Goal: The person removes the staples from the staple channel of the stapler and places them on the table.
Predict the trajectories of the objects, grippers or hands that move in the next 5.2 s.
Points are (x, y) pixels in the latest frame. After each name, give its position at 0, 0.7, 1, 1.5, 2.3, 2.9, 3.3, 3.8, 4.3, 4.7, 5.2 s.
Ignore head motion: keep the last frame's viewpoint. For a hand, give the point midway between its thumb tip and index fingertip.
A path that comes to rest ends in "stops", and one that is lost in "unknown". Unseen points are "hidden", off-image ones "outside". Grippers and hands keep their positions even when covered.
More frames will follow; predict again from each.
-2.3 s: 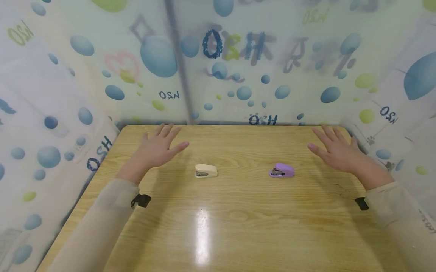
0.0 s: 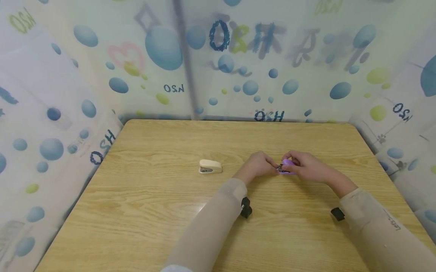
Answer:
purple mini stapler: (287, 167) (295, 168) (298, 168) (300, 167) (301, 168) (301, 168) (289, 170) (286, 171) (284, 171) stops
right hand: (280, 165) (300, 160) (307, 161) (313, 163) (312, 165) unknown

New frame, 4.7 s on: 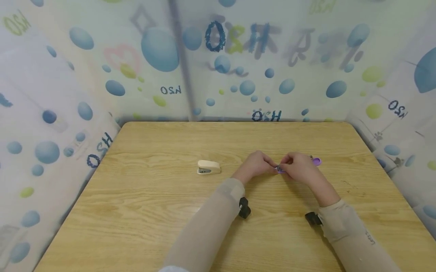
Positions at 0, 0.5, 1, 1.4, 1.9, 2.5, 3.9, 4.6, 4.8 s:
purple mini stapler: (281, 171) (281, 171) (286, 169) (301, 166) stops
silver strip of staples: (279, 168) (280, 168) (285, 162) (307, 151) (332, 156) (325, 168) stops
right hand: (277, 165) (277, 165) (282, 160) (304, 150) (329, 155) (323, 169) (320, 169) (322, 167) (320, 161)

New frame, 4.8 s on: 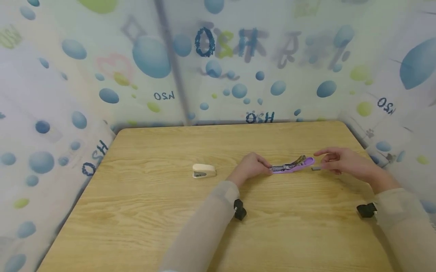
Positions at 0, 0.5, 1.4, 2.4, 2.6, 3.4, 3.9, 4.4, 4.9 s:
left hand: (269, 171) (269, 171) (190, 149) (191, 173) stops
right hand: (313, 161) (307, 160) (234, 137) (188, 165) (188, 169) (188, 169) (193, 166) (205, 161) (213, 161)

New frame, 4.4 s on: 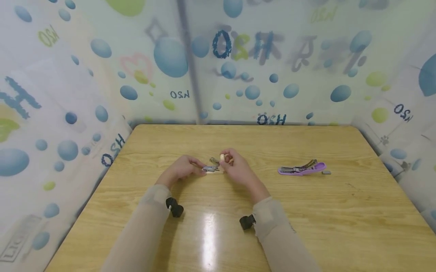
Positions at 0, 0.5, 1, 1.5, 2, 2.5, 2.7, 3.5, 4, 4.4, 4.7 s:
cream mini stapler: (217, 166) (219, 166) (222, 167) (220, 167) (218, 167) (212, 169) (207, 170) (221, 164) (224, 162) stops
right hand: (216, 158) (224, 159) (229, 162) (226, 162) (226, 156) (209, 156) (204, 162) (206, 168) (204, 168) (200, 167) (200, 166)

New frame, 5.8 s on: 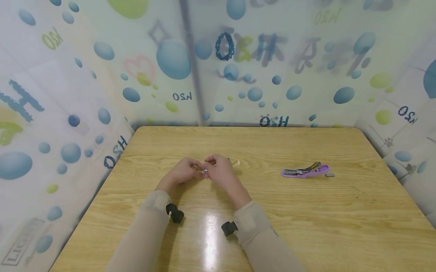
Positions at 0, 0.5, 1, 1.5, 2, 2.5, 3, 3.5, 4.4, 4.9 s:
cream mini stapler: (232, 163) (215, 171) (222, 169) stops
silver strip of staples: (205, 170) (217, 156) (236, 152) (249, 160) (248, 169) stops
right hand: (201, 162) (215, 154) (235, 151) (248, 160) (248, 168) stops

